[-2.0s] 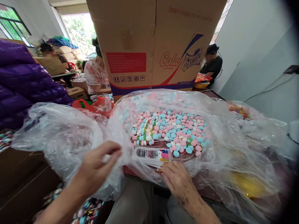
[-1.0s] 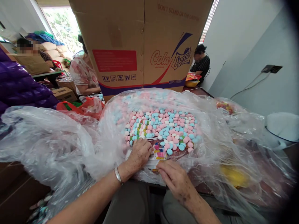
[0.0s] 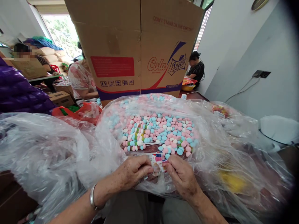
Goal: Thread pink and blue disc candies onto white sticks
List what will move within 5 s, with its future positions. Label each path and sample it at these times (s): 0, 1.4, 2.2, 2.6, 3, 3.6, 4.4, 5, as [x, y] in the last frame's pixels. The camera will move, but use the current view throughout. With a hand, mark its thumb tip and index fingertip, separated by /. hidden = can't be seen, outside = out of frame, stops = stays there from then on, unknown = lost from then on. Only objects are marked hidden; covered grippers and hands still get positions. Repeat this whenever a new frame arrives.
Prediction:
printed clear candy wrapper: [152, 162] [121, 170] [112, 195] [119, 194] [137, 194] [147, 180] [146, 180] [149, 175]
candy skewer with white and green pieces: hidden [159, 152] [151, 168] [154, 172] [155, 174] [153, 171] [150, 171] [150, 169]
left hand: [151, 166]/[149, 172] [125, 165]/[127, 172] [144, 185]/[142, 182] [145, 188]/[146, 179] [152, 195]/[151, 187] [159, 174]/[159, 178] [151, 157]/[155, 164] [150, 157]/[152, 166]
right hand: [166, 163]/[170, 174] [189, 154]/[181, 152] [174, 154]/[171, 156] [169, 159]/[169, 165] [172, 158]/[173, 165] [165, 161]/[165, 171] [155, 159]/[159, 146] [162, 158]/[165, 138]

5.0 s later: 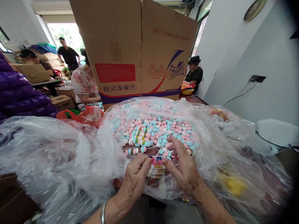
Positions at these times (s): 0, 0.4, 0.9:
printed clear candy wrapper: [152, 170] [149, 180] [143, 193]
candy skewer with white and green pieces: [152, 170] [150, 178] [145, 189]
left hand: [151, 159]/[154, 168] [152, 159]/[153, 166] [156, 174]/[155, 176]
right hand: [163, 159]/[166, 140] [154, 162]/[157, 168] [155, 175]/[152, 167]

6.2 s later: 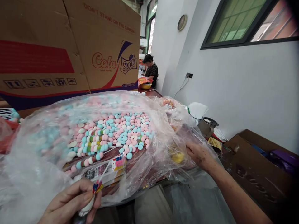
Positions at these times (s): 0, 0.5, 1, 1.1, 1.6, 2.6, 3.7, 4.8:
printed clear candy wrapper: hidden hidden [186, 149] [183, 150] [168, 155] hidden [128, 193] [129, 188]
candy skewer with white and green pieces: hidden hidden [188, 147] [175, 150] [169, 155] hidden [130, 190] [130, 185]
clear plastic sheet: [187, 146] [189, 146] [195, 141] [194, 141] [192, 143] [191, 143] [192, 140] [186, 147]
right hand: [184, 148]/[182, 151] [181, 150]/[178, 149] [184, 146]/[181, 148] [185, 146]/[183, 146] [182, 148]/[180, 149] [181, 150]/[179, 149] [177, 140]/[175, 140] [142, 161]/[140, 166]

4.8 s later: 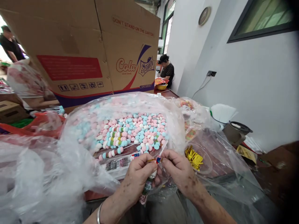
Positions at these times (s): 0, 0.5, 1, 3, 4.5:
printed clear candy wrapper: [149, 182] [141, 183] [128, 190] hidden hidden
candy skewer with white and green pieces: [150, 180] [141, 181] [129, 190] hidden hidden
left hand: [159, 163]/[158, 169] [149, 160]/[148, 164] [150, 190]/[152, 190] [90, 169]/[93, 169] [129, 173]/[129, 181]
right hand: [161, 159]/[159, 163] [154, 162]/[151, 168] [150, 187]/[145, 190] [144, 161]/[145, 167] [137, 167]/[134, 172]

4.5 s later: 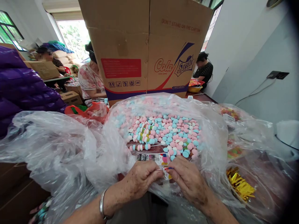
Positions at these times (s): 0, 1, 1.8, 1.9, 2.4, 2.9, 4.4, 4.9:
printed clear candy wrapper: [152, 160] [123, 171] [128, 165] [129, 167] [132, 163] [140, 173] [152, 194] [161, 192]
pink and blue candy skewer: [140, 147] [140, 147] [162, 144] [162, 147] [162, 154] [163, 158] [166, 183] [165, 187]
left hand: [161, 173]/[160, 180] [123, 169]/[126, 176] [133, 159]/[132, 166] [134, 159]/[133, 166] [136, 160]/[133, 164] [152, 170]/[151, 172] [165, 202]/[164, 193] [174, 199]/[172, 196]
right hand: [171, 169]/[166, 174] [159, 148]/[156, 149] [188, 143]/[182, 144] [188, 144]/[182, 146] [192, 148]/[185, 148] [185, 148]/[181, 150] [183, 164]/[184, 170] [178, 170]/[180, 177]

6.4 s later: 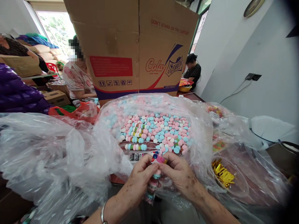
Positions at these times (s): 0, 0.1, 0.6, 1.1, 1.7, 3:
printed clear candy wrapper: [154, 180] [149, 181] [146, 191] [146, 196] [157, 175] [162, 189]
pink and blue candy skewer: [155, 178] [150, 179] [148, 189] [147, 196] [158, 174] [162, 188]
left hand: [160, 163]/[158, 167] [157, 161]/[156, 168] [162, 172]/[165, 182] [167, 186]/[161, 196] [163, 170]/[159, 180] [173, 179]/[169, 185]
right hand: [156, 164]/[159, 167] [157, 167]/[159, 168] [164, 166]/[160, 172] [170, 183]/[161, 176] [224, 168]/[220, 173] [224, 162]/[216, 160]

